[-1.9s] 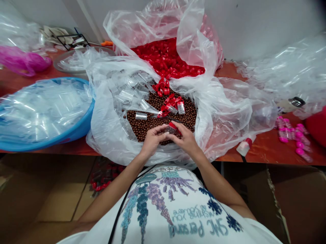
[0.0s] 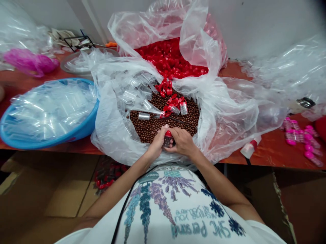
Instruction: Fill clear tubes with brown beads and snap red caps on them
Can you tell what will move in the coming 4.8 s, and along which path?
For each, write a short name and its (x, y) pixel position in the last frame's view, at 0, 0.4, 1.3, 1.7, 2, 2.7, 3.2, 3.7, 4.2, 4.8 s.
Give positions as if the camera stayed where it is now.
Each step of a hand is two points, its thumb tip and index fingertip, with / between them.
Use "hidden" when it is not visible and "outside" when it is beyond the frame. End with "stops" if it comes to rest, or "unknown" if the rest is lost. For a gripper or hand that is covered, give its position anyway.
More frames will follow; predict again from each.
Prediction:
clear plastic tube: (168, 141) (188, 118) (195, 116) stops
red cap: (168, 134) (190, 111) (194, 110) stops
clear plastic tube: (144, 116) (138, 115) (161, 128) (171, 130) (174, 129) (172, 132) (171, 133) (175, 133) (171, 137) (169, 139)
red cap: hidden hidden (173, 110) (195, 122) (191, 125) (181, 126) (174, 127) (176, 126) (171, 130) (169, 131)
left hand: (169, 126)/(174, 134) (150, 119)/(150, 115) (166, 129)/(164, 127) (173, 130)/(171, 129) (175, 130)/(172, 129) (173, 137)/(174, 130) stops
right hand: (166, 147)/(168, 131) (185, 122)/(192, 108) (173, 114)/(173, 110) (198, 121)/(196, 118) (193, 124)/(191, 120) (184, 128)/(181, 123) (181, 132)/(175, 126) (173, 140)/(175, 123) (170, 143)/(170, 128) (168, 146)/(170, 125)

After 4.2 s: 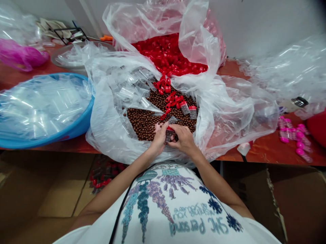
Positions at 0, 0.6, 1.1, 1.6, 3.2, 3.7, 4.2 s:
clear plastic tube: (170, 136) (167, 137) (163, 138) (167, 139) stops
right hand: (168, 141)/(169, 126) (167, 144)/(169, 123) (175, 132)/(172, 132) (169, 132)/(165, 132) (166, 144)/(172, 124) (165, 145)/(168, 129) (168, 144)/(171, 124)

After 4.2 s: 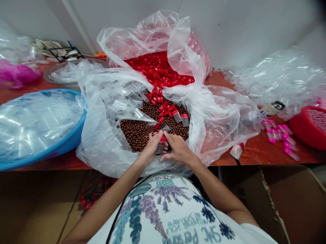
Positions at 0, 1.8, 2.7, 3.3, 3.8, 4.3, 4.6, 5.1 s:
clear plastic tube: hidden (136, 117) (145, 118) (151, 141) (164, 137) (162, 133) (158, 135) (150, 135)
left hand: (163, 132)/(166, 135) (103, 199)/(102, 189) (146, 120)/(142, 115) (151, 140)/(151, 141) (164, 138)/(164, 136) (162, 134)/(162, 132) (156, 136)/(157, 133) (151, 140)/(150, 133)
right hand: (162, 154)/(164, 133) (139, 118)/(137, 115) (154, 131)/(144, 131) (179, 135)/(171, 133) (180, 134)/(173, 129) (178, 128)/(173, 124) (168, 127)/(162, 123) (162, 128)/(155, 125)

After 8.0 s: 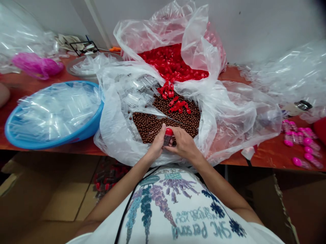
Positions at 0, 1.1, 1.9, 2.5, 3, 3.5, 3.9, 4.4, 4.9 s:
clear plastic tube: (168, 140) (195, 122) stops
red cap: (169, 131) (196, 116) stops
clear plastic tube: hidden (149, 112) (172, 121) (172, 122) (165, 125) (169, 130) (171, 133) stops
red cap: hidden hidden (181, 108) (179, 107) (179, 114) (170, 121) (175, 119) (169, 125) (168, 126)
left hand: (165, 125)/(174, 134) (156, 119)/(153, 113) (176, 122)/(171, 122) (172, 126)/(169, 119) (165, 127)/(166, 122) (168, 132)/(169, 126) (171, 133)/(172, 127) (173, 135)/(174, 128) (170, 133)/(171, 129)
right hand: (165, 146)/(168, 128) (191, 125)/(190, 116) (190, 115)/(184, 110) (180, 110)/(179, 105) (179, 118)/(177, 116) (176, 126)/(172, 120) (178, 125)/(176, 121) (177, 126)/(173, 125) (168, 140)/(171, 123)

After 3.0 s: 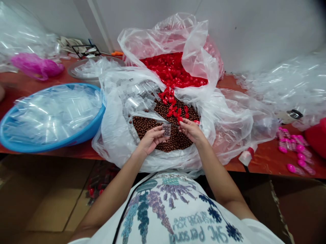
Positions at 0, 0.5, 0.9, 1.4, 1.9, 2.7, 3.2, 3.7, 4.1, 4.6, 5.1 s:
clear plastic tube: (166, 130) (170, 135) (172, 138) (172, 139) (173, 139) (171, 141) (172, 144) (167, 148) (167, 149) (185, 130) (195, 126)
red cap: (180, 119) (172, 127) (176, 125) (171, 131) (168, 131) (169, 133) (169, 134) (168, 139) (168, 142) (187, 124) (196, 120)
left hand: (166, 132)/(167, 127) (169, 137)/(170, 131) (172, 139)/(173, 132) (174, 140)/(174, 134) (171, 139)/(171, 134) (172, 141)/(172, 137) (170, 142)/(170, 138) (165, 134)/(172, 135) (169, 136)/(172, 141) (165, 123)/(163, 119) (152, 110)/(149, 103)
right hand: (179, 123)/(178, 121) (177, 132)/(173, 126) (179, 131)/(177, 126) (178, 132)/(174, 130) (169, 145)/(172, 129) (178, 137)/(173, 132) (170, 148)/(171, 133) (168, 156)/(168, 139) (168, 156)/(168, 137) (183, 136)/(189, 121) (200, 124)/(198, 116)

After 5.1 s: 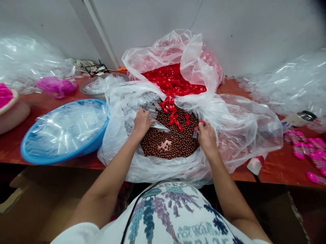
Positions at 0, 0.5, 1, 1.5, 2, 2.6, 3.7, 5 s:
clear plastic tube: (151, 115) (163, 138) (174, 145) (181, 139) (176, 145) (173, 149) (170, 152) (197, 128)
red cap: (179, 125) (179, 125) (179, 126) (196, 128) (182, 136) (175, 144) (175, 144) (199, 122)
left hand: (153, 119)/(151, 113) (164, 139)/(164, 139) (176, 144)/(174, 142) (182, 141)/(180, 137) (175, 145)/(176, 140) (172, 149)/(173, 143) (169, 140)/(174, 138) (164, 136)/(165, 130)
right hand: (202, 131)/(199, 123) (190, 127)/(184, 124) (181, 128)/(179, 125) (196, 132)/(197, 123) (185, 139)/(183, 132) (181, 147)/(175, 142) (176, 153)/(178, 147) (199, 131)/(201, 120)

